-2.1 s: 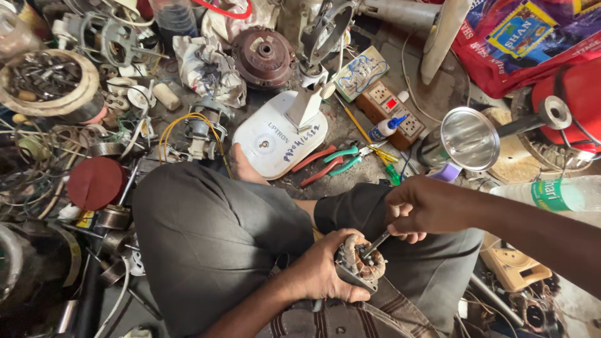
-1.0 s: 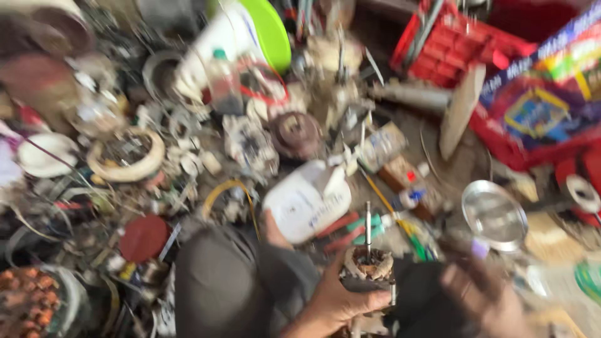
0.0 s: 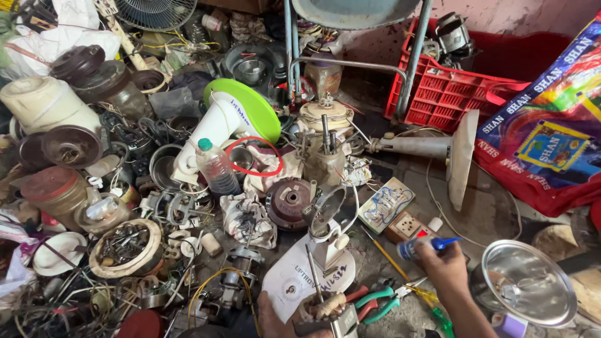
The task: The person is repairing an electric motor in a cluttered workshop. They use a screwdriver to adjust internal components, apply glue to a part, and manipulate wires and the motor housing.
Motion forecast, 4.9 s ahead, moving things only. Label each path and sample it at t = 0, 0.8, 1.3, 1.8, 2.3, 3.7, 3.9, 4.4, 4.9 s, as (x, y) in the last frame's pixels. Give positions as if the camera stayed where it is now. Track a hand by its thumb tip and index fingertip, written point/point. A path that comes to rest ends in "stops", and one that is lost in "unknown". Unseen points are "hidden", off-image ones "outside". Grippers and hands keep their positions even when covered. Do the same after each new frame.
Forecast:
electric fan motor with white gearbox: (333, 317) (330, 325) (331, 329) (329, 330) (330, 331) outside stops
small white bottle with blue nozzle: (418, 248) (371, 225) (370, 223) (370, 222) (367, 215) (365, 282) (364, 275) (374, 304) (375, 290)
left hand: (327, 311)/(313, 275) (326, 334)/(351, 298) outside/(349, 292) outside/(348, 293) outside/(348, 291) outside/(353, 302) outside/(350, 308) outside/(349, 317) outside/(349, 315)
right hand: (419, 245)/(429, 241) (372, 242)/(379, 207) (374, 243)/(378, 206) (376, 241)/(380, 200) (379, 238)/(377, 195) (387, 294)/(372, 261) (389, 288)/(369, 258) (400, 308)/(374, 283) (398, 301)/(377, 277)

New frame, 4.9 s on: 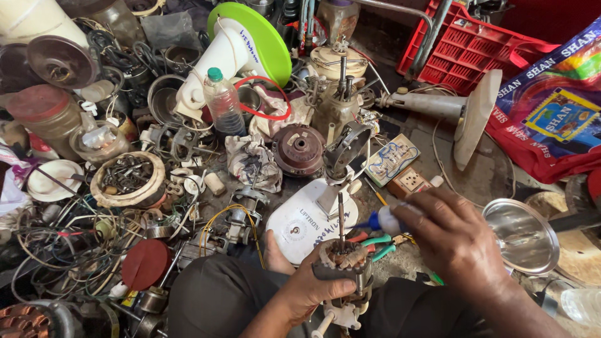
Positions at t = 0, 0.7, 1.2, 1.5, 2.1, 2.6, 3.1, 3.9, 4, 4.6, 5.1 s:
electric fan motor with white gearbox: (343, 267) (336, 261) (369, 262) (394, 238) (373, 206) (383, 209) (387, 213) (384, 201) (381, 199) (352, 159) (354, 154)
small white bottle with blue nozzle: (391, 219) (409, 203) (418, 202) stops
white Liptron fan base with metal motor housing: (308, 219) (308, 219) (308, 219) (308, 219) (309, 221) (311, 222) (314, 224) (313, 227) (315, 224) (319, 232) (317, 227)
left hand: (350, 284)/(354, 247) (336, 275)/(346, 237) (371, 271)/(371, 235) (392, 225)/(401, 215) (322, 122)/(332, 119) (315, 125)/(328, 124) (319, 129)/(332, 135) (318, 132)/(328, 134) (317, 132)/(328, 133) (328, 140)/(350, 142) (328, 142)/(336, 132)
right hand: (408, 232)/(392, 208) (399, 211)/(416, 198) (416, 243)/(427, 206) (392, 269)/(409, 214) (402, 246)/(397, 195) (418, 253)/(405, 196) (429, 257)/(411, 203) (426, 249)/(407, 198) (428, 240)/(410, 197) (381, 200)/(382, 165) (391, 192)/(382, 152)

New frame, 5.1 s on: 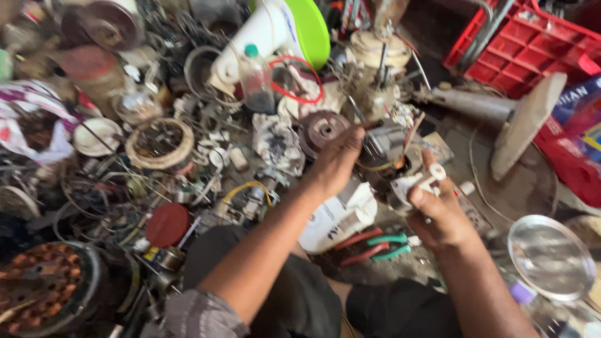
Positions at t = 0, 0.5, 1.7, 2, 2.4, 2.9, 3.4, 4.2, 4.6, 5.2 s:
green-handled cutting pliers: (392, 246) (392, 246) (411, 255) stops
long metal screw: hidden hidden hidden hidden hidden (424, 186) (406, 190) (383, 195) stops
left hand: (361, 134)/(370, 125) (384, 190)/(375, 123) (386, 187)/(376, 124) (386, 190)/(376, 126) (386, 179)/(372, 119) (385, 183)/(372, 115) (381, 186)/(369, 117) stops
right hand: (418, 194)/(415, 153) (415, 209)/(420, 196) (374, 246)/(363, 235) (371, 250)/(366, 240) (402, 237)/(411, 224) (434, 206)/(446, 205) (399, 210)/(410, 209) (389, 208)/(392, 210) (393, 208)/(395, 209) (395, 207)/(393, 209)

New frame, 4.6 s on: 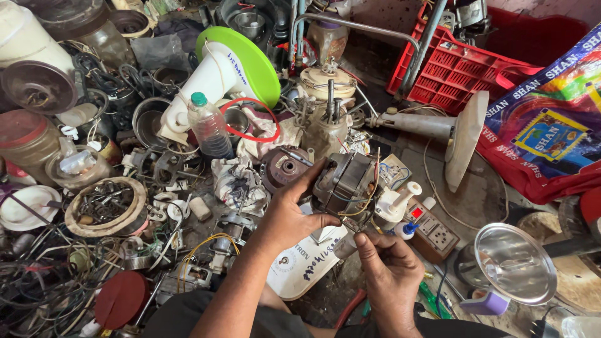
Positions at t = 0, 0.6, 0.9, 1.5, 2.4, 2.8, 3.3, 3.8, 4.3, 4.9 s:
left hand: (341, 223)/(324, 159) (344, 224)/(324, 158) (343, 224)/(323, 158) (343, 222)/(323, 155) (345, 221)/(321, 156) (343, 222)/(324, 156) (314, 193)/(325, 161) (321, 184)/(326, 161) stops
right hand: (363, 240)/(365, 240) (364, 238)/(364, 240) (365, 238)/(365, 240) (360, 235)/(361, 238) (359, 237)/(358, 236) (353, 232)/(352, 233) (318, 252)/(338, 232) (407, 229)/(404, 226) (404, 184)/(401, 175) (403, 188)/(403, 180)

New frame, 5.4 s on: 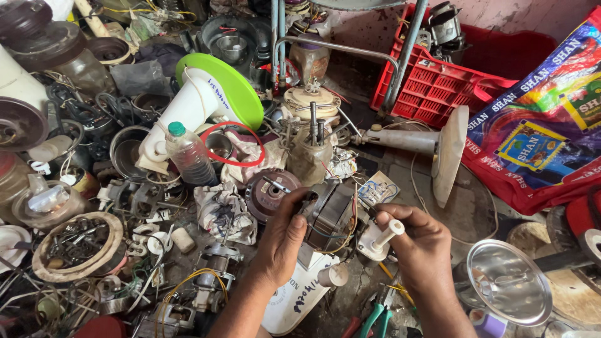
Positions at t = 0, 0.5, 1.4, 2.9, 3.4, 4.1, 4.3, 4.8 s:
electric fan motor with white gearbox: (331, 217) (335, 220) (338, 223) (331, 220) (335, 222) (340, 227) (339, 226) (333, 226)
small yellow tester screwdriver: (399, 288) (399, 288) hidden (389, 218) (386, 213) (392, 219) (387, 215) (380, 212)
left hand: (299, 217)/(310, 192) (301, 220)/(314, 196) (338, 192)/(343, 185) (329, 193)/(339, 186) (339, 197)/(347, 186) (348, 203)/(358, 195) stops
right hand: (383, 218)/(381, 210) (405, 204)/(394, 205) (393, 273)/(400, 268) (394, 220)/(389, 215) (396, 223)/(389, 221) (400, 218)/(396, 220) (397, 222)/(393, 219) (389, 221)/(385, 219)

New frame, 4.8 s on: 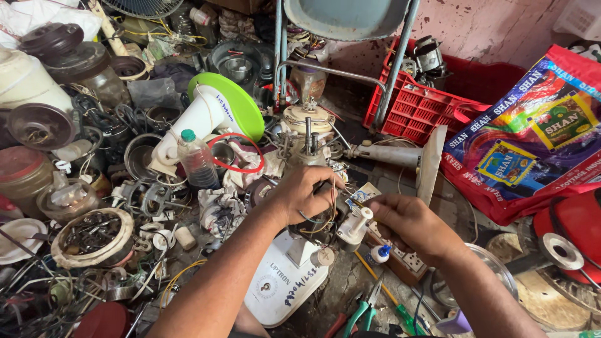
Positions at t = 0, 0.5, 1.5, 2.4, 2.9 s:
small yellow tester screwdriver: (362, 205) (375, 214) (382, 229) (375, 220) (364, 210)
left hand: (332, 193)/(340, 187) (335, 197)/(341, 189) (335, 198)/(340, 191) (340, 202)/(343, 193) (340, 203)/(345, 194)
right hand: (369, 212)/(367, 212) (369, 222)/(372, 215) (375, 221)/(370, 214) (373, 229)/(369, 226) (375, 227)/(373, 220)

